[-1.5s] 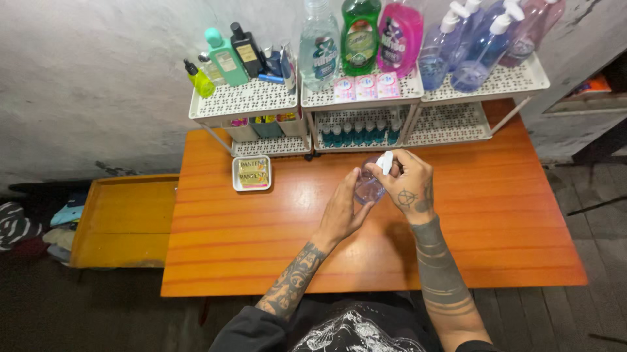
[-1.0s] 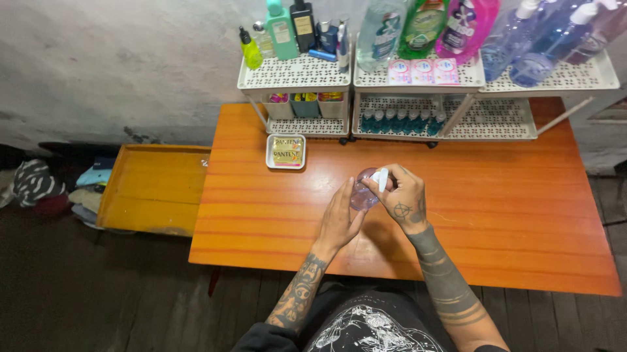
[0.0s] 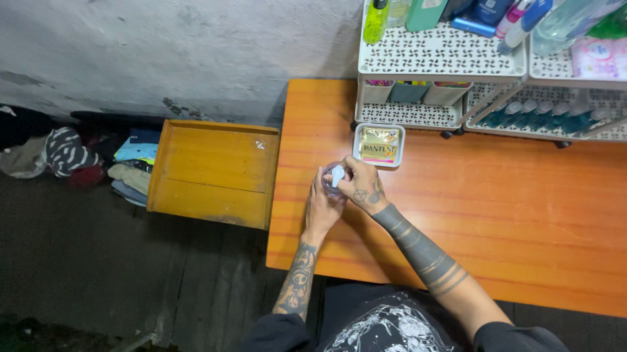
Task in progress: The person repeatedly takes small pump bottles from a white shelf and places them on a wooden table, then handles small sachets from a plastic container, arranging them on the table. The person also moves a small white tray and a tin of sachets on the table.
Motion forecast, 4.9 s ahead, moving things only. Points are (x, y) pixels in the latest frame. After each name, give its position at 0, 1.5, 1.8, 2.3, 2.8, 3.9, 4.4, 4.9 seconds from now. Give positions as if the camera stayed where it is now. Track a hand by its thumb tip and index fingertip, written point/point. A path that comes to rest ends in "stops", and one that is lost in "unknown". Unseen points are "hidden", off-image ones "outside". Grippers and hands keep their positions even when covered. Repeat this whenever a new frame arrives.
purple pump bottle: (334, 180) (300, 171) stops
purple pump bottle: outside outside outside outside outside outside (491, 194) (353, 186)
left hand: (346, 196)/(318, 169) (423, 204)/(390, 182) (571, 198)/(558, 163) outside outside outside (506, 244)/(506, 209) (380, 229)/(357, 203)
right hand: (329, 179)/(346, 172) (453, 173)/(461, 155) (619, 171)/outside outside outside outside (541, 194)/(570, 188) (363, 186)/(368, 179)

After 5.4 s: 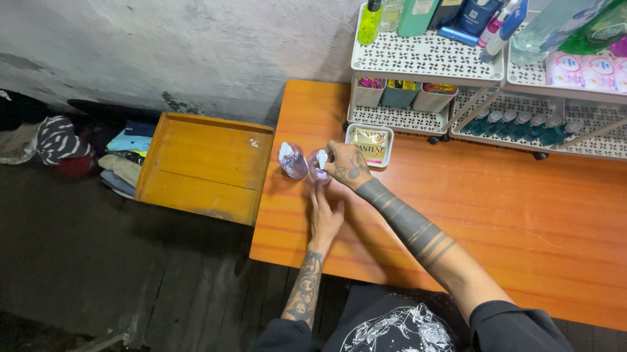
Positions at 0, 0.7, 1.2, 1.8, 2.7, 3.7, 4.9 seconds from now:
purple pump bottle: outside outside outside outside outside outside (288, 206)
left hand: (342, 202)/(319, 180) (340, 200)/(316, 179) (342, 202)/(316, 181) (453, 217)/(457, 188) outside outside (299, 214)/(272, 198)
right hand: (323, 163)/(329, 154) (319, 157)/(326, 153) (316, 164)/(325, 153) (482, 177)/(489, 167) outside outside (286, 203)/(292, 193)

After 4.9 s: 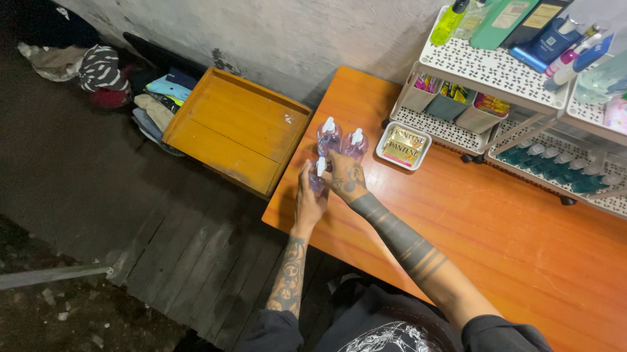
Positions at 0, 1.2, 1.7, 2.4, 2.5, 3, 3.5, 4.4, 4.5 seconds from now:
purple pump bottle: (318, 176) (316, 163) stops
purple pump bottle: outside outside outside outside outside outside (587, 202) (337, 173) (336, 171)
left hand: (328, 187)/(307, 162) (387, 214)/(373, 195) outside outside outside outside (591, 251)/(609, 214) (348, 197)/(326, 178) (349, 196)/(326, 176)
right hand: (320, 171)/(327, 163) (443, 193)/(451, 188) outside outside outside outside outside (337, 167)/(346, 161) (336, 166)/(346, 161)

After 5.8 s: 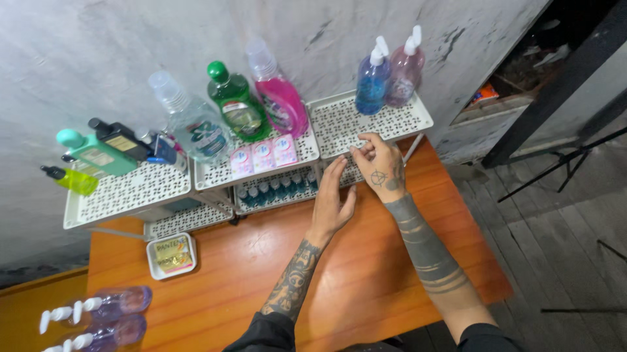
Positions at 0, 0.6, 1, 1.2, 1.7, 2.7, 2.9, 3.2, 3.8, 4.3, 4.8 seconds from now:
blue pump bottle: (372, 83) (366, 94) (366, 97) (367, 104) (271, 227) outside outside outside outside stops
pink pump bottle: (405, 74) (405, 74) (405, 74) (405, 74) (405, 74) (405, 74) (405, 74) (405, 74) (405, 74) (405, 74) (389, 87)
left hand: (352, 188)/(343, 159) (381, 117)/(361, 85) (380, 117)/(358, 86) (376, 127)/(353, 93) (259, 266)/(224, 236) outside outside outside (193, 337)/(175, 322) (327, 226)/(318, 201) (400, 121)/(389, 92)
right hand: (352, 149)/(360, 137) (373, 70)/(383, 55) (369, 73)/(380, 64) (366, 83)/(381, 69) (233, 232)/(251, 224) outside outside outside (183, 310)/(188, 292) (346, 183)/(360, 171) (399, 69)/(420, 48)

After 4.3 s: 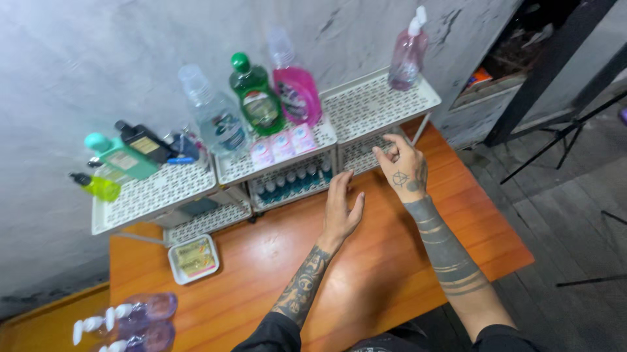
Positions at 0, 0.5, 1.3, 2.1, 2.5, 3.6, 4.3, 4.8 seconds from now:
pink pump bottle: (407, 59) (394, 67) (402, 67) (293, 221) (197, 337) outside outside outside
left hand: (360, 194)/(350, 170) (418, 86)/(404, 59) (424, 73)/(404, 42) (295, 256)/(263, 237) outside outside (286, 304)/(272, 287) (329, 219)/(317, 201)
right hand: (375, 150)/(386, 138) (411, 38)/(429, 15) (411, 28)/(425, 25) (265, 220)/(286, 215) outside/(175, 341) outside (296, 268)/(295, 258) (327, 184)/(327, 163)

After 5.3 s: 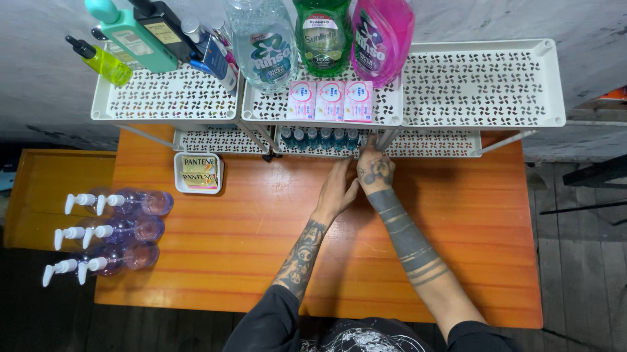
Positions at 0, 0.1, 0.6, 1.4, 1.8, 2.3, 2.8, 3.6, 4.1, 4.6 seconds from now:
small teal bottle: (365, 143) (366, 144) (311, 186) (165, 216) (172, 211) stops
small teal bottle: (352, 140) (352, 140) (352, 140) (352, 140) (352, 140) (352, 140) (352, 140) (356, 148) (296, 203) (179, 227)
left hand: (357, 180)/(350, 156) (359, 179)/(352, 154) (316, 222)/(303, 194) (189, 241)/(163, 223) (198, 234)/(172, 218) (193, 239)/(170, 221) (281, 220)/(268, 194) (353, 189)/(343, 161) (298, 236)/(284, 206) (203, 252)/(175, 234)
right hand: (363, 152)/(374, 137) (364, 152)/(374, 139) (312, 192)/(318, 180) (159, 218)/(161, 208) (162, 215)/(167, 207) (172, 218)/(169, 196) (290, 196)/(296, 177) (351, 151)/(353, 141) (285, 209)/(291, 199) (162, 238)/(157, 227)

